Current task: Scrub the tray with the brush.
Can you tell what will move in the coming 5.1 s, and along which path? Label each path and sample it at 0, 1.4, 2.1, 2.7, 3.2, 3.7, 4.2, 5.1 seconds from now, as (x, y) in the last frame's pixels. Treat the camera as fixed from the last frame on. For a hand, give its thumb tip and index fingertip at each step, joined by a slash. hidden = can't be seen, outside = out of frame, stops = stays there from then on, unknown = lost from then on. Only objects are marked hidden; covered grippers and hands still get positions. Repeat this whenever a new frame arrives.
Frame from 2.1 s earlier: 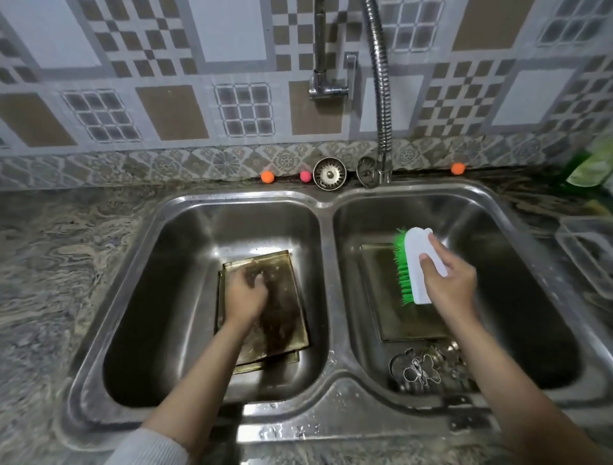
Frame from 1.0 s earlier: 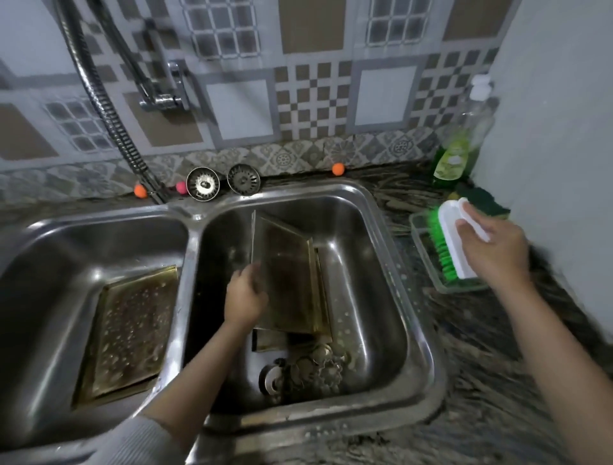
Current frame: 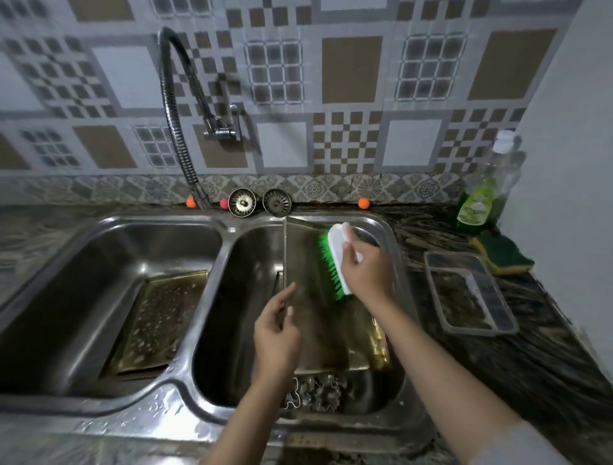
white scrub brush with green bristles: (338, 259) (300, 240) (345, 245) (381, 262) (357, 273) (354, 272) (346, 269) (330, 316)
rectangular golden metal tray: (328, 299) (301, 287) (290, 272) (323, 283) (320, 294) (334, 321) (338, 323) (307, 286)
left hand: (290, 308)/(298, 284) (254, 287)/(259, 263) (235, 280)/(246, 263) (280, 290)/(284, 282) (332, 283)/(320, 261) (303, 328)/(303, 274) (310, 312)/(302, 277) (288, 290)/(281, 259)
right hand: (347, 243)/(347, 226) (306, 225)/(307, 214) (323, 266)/(330, 235) (358, 285)/(358, 255) (366, 277)/(362, 256) (356, 254)/(360, 234) (341, 257)/(354, 232) (331, 310)/(346, 273)

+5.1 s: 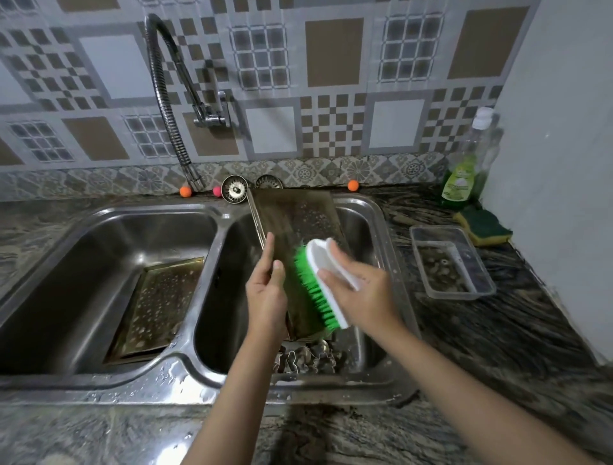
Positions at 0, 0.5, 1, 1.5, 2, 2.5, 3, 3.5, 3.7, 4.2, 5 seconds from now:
white scrub brush with green bristles: (321, 284) (336, 238) (351, 264) (332, 246) (354, 239) (251, 228) (258, 270) (282, 274) (300, 276) (368, 289) (443, 259)
rectangular golden metal tray: (299, 259) (317, 289) (270, 257) (308, 274) (295, 266) (177, 245) (161, 293) (161, 302) stops
rectangular golden metal tray: (302, 311) (302, 311) (302, 311) (302, 311) (302, 311) (302, 311) (302, 311) (302, 311) (302, 311) (307, 298) (297, 266)
left hand: (281, 262)/(273, 234) (283, 278)/(279, 248) (246, 263)/(235, 231) (294, 246)/(307, 234) (260, 284)/(254, 264) (126, 266)/(128, 247) (120, 310)/(128, 293) (187, 251)/(191, 240) (260, 273)/(262, 268) (280, 305)/(278, 303) (267, 266)/(259, 249)
right hand: (322, 277)/(334, 243) (329, 222)/(342, 203) (336, 263)/(349, 235) (296, 291)/(302, 237) (325, 261)/(325, 233) (235, 230)/(235, 216) (250, 269)/(269, 242) (274, 270)/(295, 247) (293, 273)/(315, 250) (361, 287)/(383, 263) (432, 247)/(445, 229)

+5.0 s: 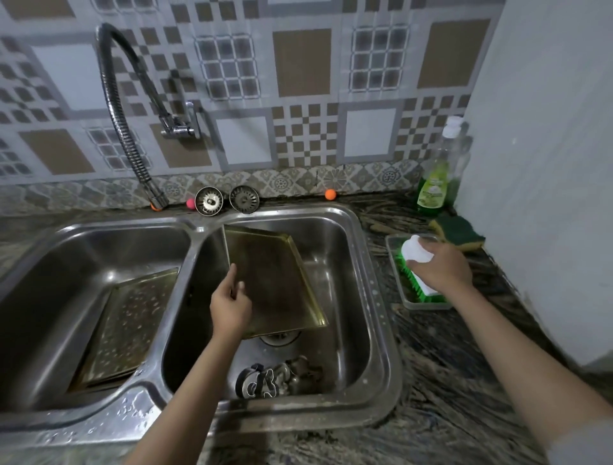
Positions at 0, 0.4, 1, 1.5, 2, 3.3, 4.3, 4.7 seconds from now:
white scrub brush with green bristles: (419, 268) (301, 271) (292, 244) (261, 235) (249, 257) (314, 243) (306, 233) (264, 231)
rectangular golden metal tray: (273, 281) (287, 278) (281, 283) (282, 270) (275, 260) (279, 268) (300, 286) (289, 284)
left hand: (240, 283)/(232, 265) (254, 279)/(250, 251) (242, 281)/(243, 247) (240, 266)/(237, 236) (237, 268)/(232, 240) (292, 272)/(274, 238) (264, 288)/(258, 248) (254, 279)/(250, 240)
right hand: (406, 257)/(419, 238) (293, 264)/(307, 231) (282, 238)/(302, 216) (254, 229)/(270, 207) (246, 255)/(257, 223) (304, 250)/(320, 230) (297, 221)/(311, 197) (256, 216)/(268, 188)

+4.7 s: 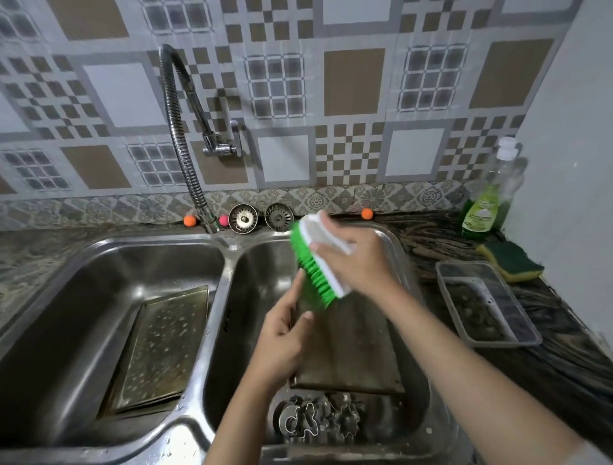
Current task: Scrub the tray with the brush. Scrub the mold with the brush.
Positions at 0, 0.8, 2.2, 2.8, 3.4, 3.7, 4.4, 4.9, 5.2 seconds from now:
white scrub brush with green bristles: (319, 259) (342, 313) (372, 257) (343, 265) (226, 307) (219, 319) (271, 304) (415, 323) (492, 298)
rectangular golden metal tray: (343, 316) (283, 290) (327, 301) (279, 330) (145, 330) (152, 343) stops
small metal cookie mold: hidden hidden hidden hidden (284, 415) (284, 415) (284, 415) (292, 407) (297, 402)
left hand: (313, 314)/(306, 269) (264, 298)/(252, 268) (337, 320)/(313, 277) (225, 326)/(232, 305) (93, 327)/(102, 312) (109, 336)/(121, 324) (186, 302)/(184, 292) (310, 426)/(305, 395) (305, 417)/(296, 389)
right hand: (312, 244)/(323, 213) (333, 303)/(347, 273) (334, 272)/(334, 248) (315, 271)/(316, 251) (228, 294)/(233, 270) (223, 305)/(227, 285) (272, 297)/(277, 277) (419, 312)/(423, 288) (498, 287)/(502, 267)

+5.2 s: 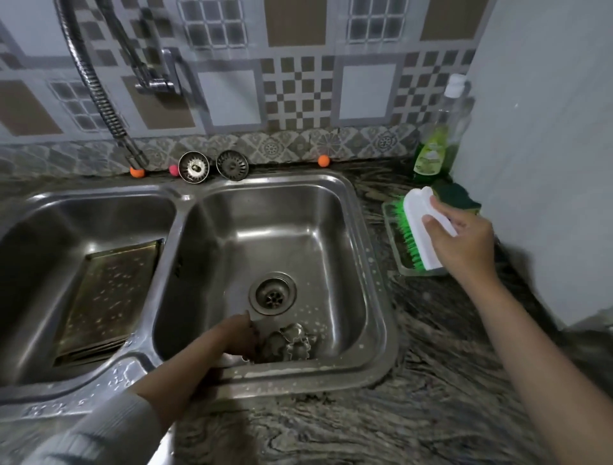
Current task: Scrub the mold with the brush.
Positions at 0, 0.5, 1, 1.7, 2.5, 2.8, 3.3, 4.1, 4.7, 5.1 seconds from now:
white scrub brush with green bristles: (422, 228) (416, 225) (395, 212) (287, 237) (295, 242) (286, 258) (295, 243) (287, 239) (290, 232) (299, 247)
small metal cookie mold: (253, 337) (276, 278) (287, 263) (273, 250) (267, 254) (232, 220) (265, 246) (265, 240) (268, 242) (254, 249)
left hand: (258, 348)/(252, 326) (294, 280)/(279, 260) (288, 254)/(288, 240) (273, 238)/(282, 234) (267, 238)/(278, 245) (220, 206)/(239, 213) (286, 261)/(274, 232) (271, 233)/(273, 220) (271, 232)/(270, 219) (255, 243)/(254, 231)
right hand: (427, 216)/(433, 199) (418, 205)/(419, 194) (404, 194)/(407, 173) (295, 216)/(294, 195) (302, 222)/(301, 200) (296, 238)/(292, 218) (305, 221)/(305, 204) (302, 220)/(301, 206) (304, 218)/(304, 204) (312, 227)/(312, 212)

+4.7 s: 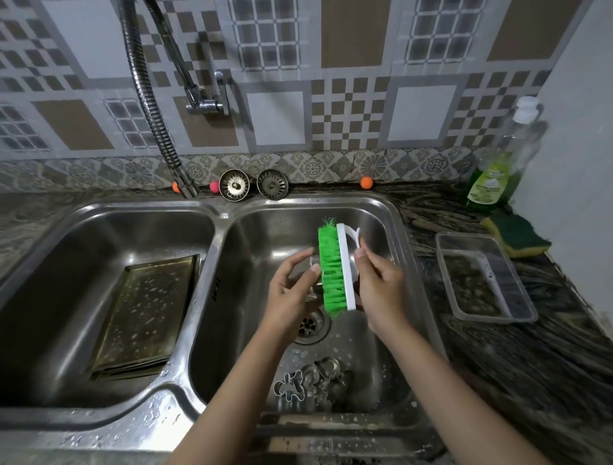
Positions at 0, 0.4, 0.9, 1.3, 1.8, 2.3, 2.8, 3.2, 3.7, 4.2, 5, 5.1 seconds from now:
white scrub brush with green bristles: (338, 268) (347, 284) (317, 349) (282, 350) (242, 367) (319, 347) (354, 349) (451, 268) (465, 272) (339, 278) (295, 326) (309, 303)
small metal cookie mold: (314, 278) (298, 284) (225, 290) (132, 364) (135, 382) (142, 384) stops
gingerbread-man metal cookie mold: (289, 386) (289, 386) (289, 386) (289, 386) (289, 386) (295, 364) (300, 342) (305, 323) (312, 302) (321, 298) (259, 288) (263, 300)
left hand: (317, 266)/(316, 251) (299, 277)/(298, 262) (223, 282)/(221, 266) (132, 382)/(147, 354) (140, 381)/(159, 364) (275, 374)/(278, 343) (314, 400)/(298, 351) (317, 333)/(308, 318) (323, 295)/(323, 287) (323, 291)/(330, 279) (261, 280)/(262, 269) (272, 300)/(272, 283)
right hand: (355, 253)/(354, 237) (362, 263)/(363, 246) (324, 322)/(319, 299) (290, 325)/(288, 304) (251, 344)/(257, 323) (331, 324)/(338, 302) (364, 329)/(367, 306) (468, 252)/(477, 238) (467, 252)/(472, 243) (357, 251)/(357, 230) (309, 299)/(310, 275) (325, 280)/(327, 256)

